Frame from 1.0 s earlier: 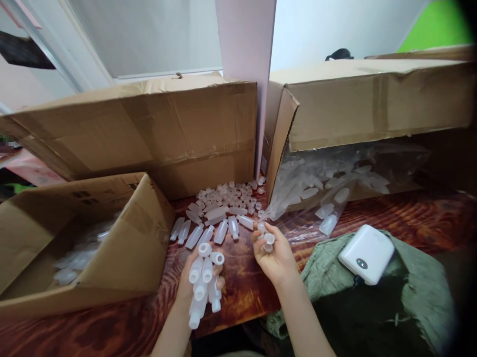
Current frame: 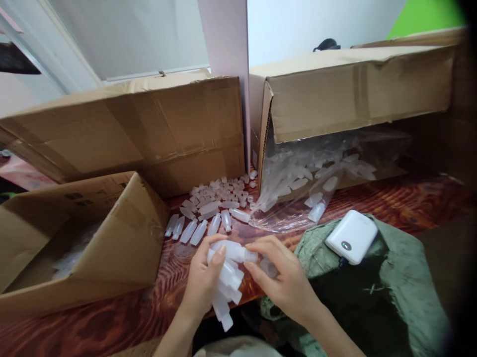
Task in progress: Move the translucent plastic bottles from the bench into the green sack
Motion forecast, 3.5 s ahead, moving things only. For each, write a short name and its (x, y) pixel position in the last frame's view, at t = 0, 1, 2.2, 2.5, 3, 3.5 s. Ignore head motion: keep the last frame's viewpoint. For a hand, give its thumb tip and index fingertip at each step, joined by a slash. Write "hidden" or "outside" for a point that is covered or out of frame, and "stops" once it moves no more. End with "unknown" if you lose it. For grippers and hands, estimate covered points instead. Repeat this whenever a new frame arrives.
bunch of translucent plastic bottles: (227, 276) (255, 297) (260, 297) (252, 295) (255, 308) (248, 320)
handful of small translucent bottle caps: (268, 266) (308, 298) (307, 303) (306, 322) (309, 355) hidden
left hand: (227, 248)/(224, 241) (252, 268)/(248, 260) (254, 266)/(252, 260) (249, 258)/(245, 253) (247, 264)/(246, 259) (238, 270)/(239, 263)
right hand: (252, 263)/(247, 252) (288, 309)/(282, 266) (286, 289)/(286, 275) (304, 294)/(294, 293) (295, 312)/(283, 300) (286, 340)/(272, 348)

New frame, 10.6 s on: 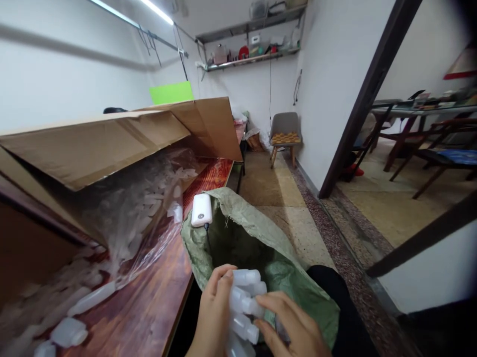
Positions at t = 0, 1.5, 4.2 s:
bunch of translucent plastic bottles: (244, 303) (237, 320) (232, 317)
handful of small translucent bottle caps: (282, 327) (268, 347) (257, 336)
left hand: (233, 269)/(235, 273) (236, 279)/(240, 286) (224, 284)/(228, 282)
right hand: (262, 319)/(256, 311) (264, 330)/(253, 315) (246, 339)/(243, 312)

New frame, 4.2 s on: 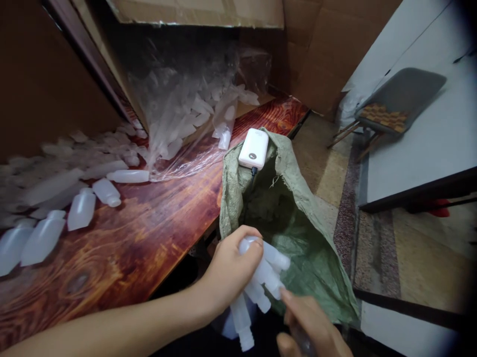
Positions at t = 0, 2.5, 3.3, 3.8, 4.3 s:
bunch of translucent plastic bottles: (257, 280) (242, 279) (248, 267) (249, 262) (245, 258)
handful of small translucent bottle caps: (303, 341) hidden (287, 311) (284, 310) (272, 305)
left hand: (259, 243)/(263, 242) (252, 235)/(257, 242) (251, 232)/(254, 234) (247, 227)/(249, 227) (244, 222)/(246, 222)
right hand: (285, 332)/(282, 293) (116, 146)/(122, 139) (290, 296)/(274, 281) (271, 297)/(265, 278) (261, 288)/(263, 274)

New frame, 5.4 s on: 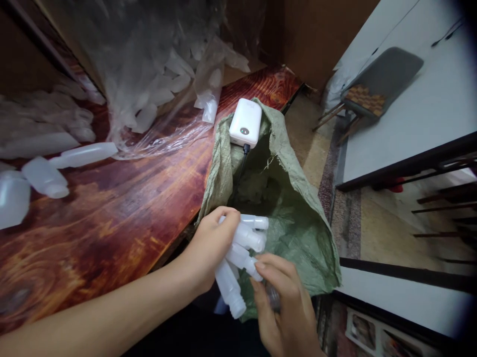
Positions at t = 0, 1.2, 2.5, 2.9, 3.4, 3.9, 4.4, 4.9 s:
bunch of translucent plastic bottles: (241, 253) (243, 253) (245, 253) (238, 239) (238, 239) (240, 244) (242, 247) (247, 254)
handful of small translucent bottle caps: (274, 296) hidden (278, 295) (266, 313) (266, 320) hidden hidden hidden
left hand: (241, 215)/(243, 219) (243, 214)/(245, 216) (244, 209)/(245, 212) (234, 198)/(244, 207) (231, 197)/(241, 211) (237, 202)/(247, 212) (237, 207)/(246, 217) (243, 210)/(243, 213)
right hand: (262, 281)/(256, 269) (274, 295)/(264, 276) (263, 278)/(266, 261) (251, 300)/(252, 288) (250, 290)/(257, 279) (249, 321)/(247, 283) (247, 296)/(253, 278) (237, 297)/(235, 300)

